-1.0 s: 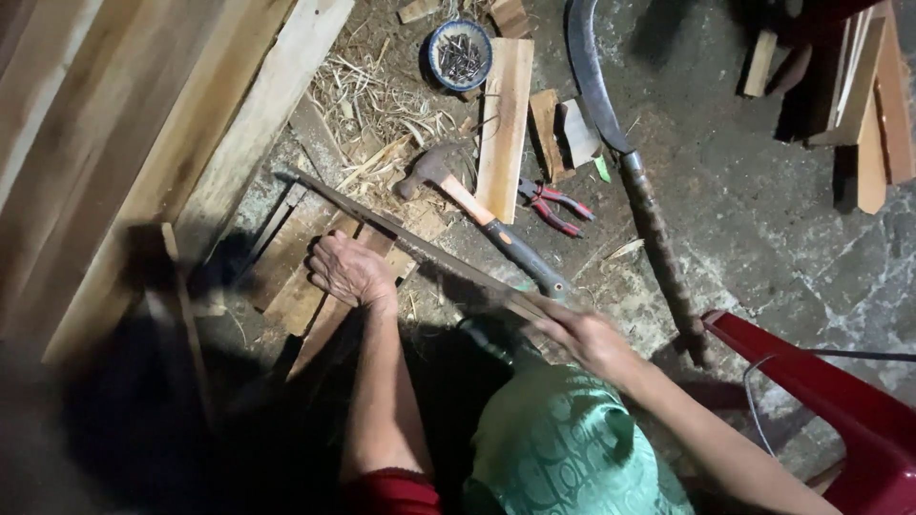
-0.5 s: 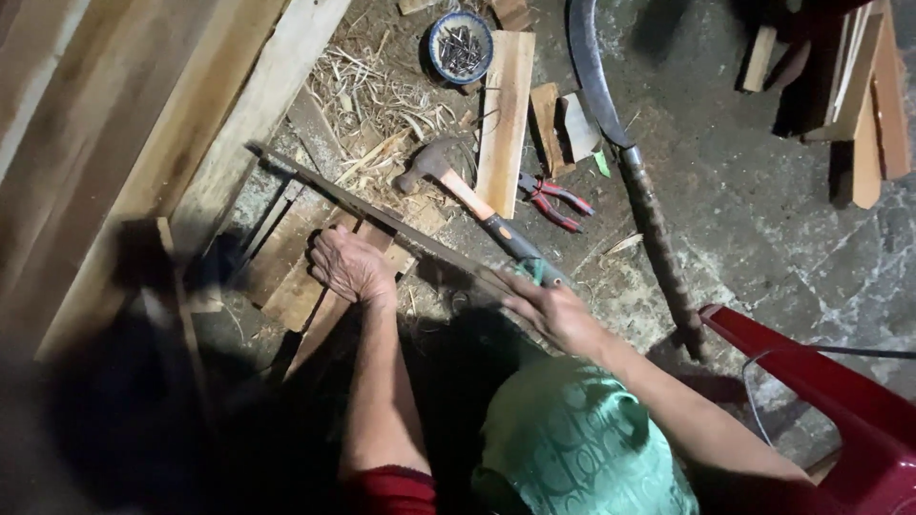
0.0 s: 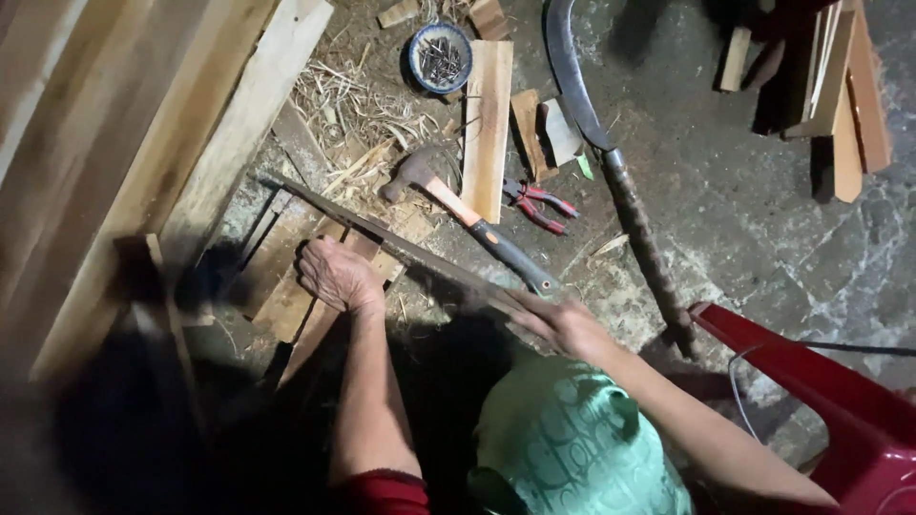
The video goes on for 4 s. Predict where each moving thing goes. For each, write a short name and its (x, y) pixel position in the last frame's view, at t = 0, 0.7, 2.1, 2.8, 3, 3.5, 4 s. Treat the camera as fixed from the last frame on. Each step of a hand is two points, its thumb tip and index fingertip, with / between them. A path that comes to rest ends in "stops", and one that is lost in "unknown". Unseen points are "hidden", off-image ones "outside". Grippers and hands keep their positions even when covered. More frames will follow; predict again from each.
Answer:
hand saw: (415, 253) (439, 267) (445, 270) (370, 232) (445, 271) stops
right hand: (513, 316)/(504, 294) (533, 328)/(526, 308) (534, 336)/(525, 319) (478, 297)/(468, 274) (542, 338)/(530, 310) stops

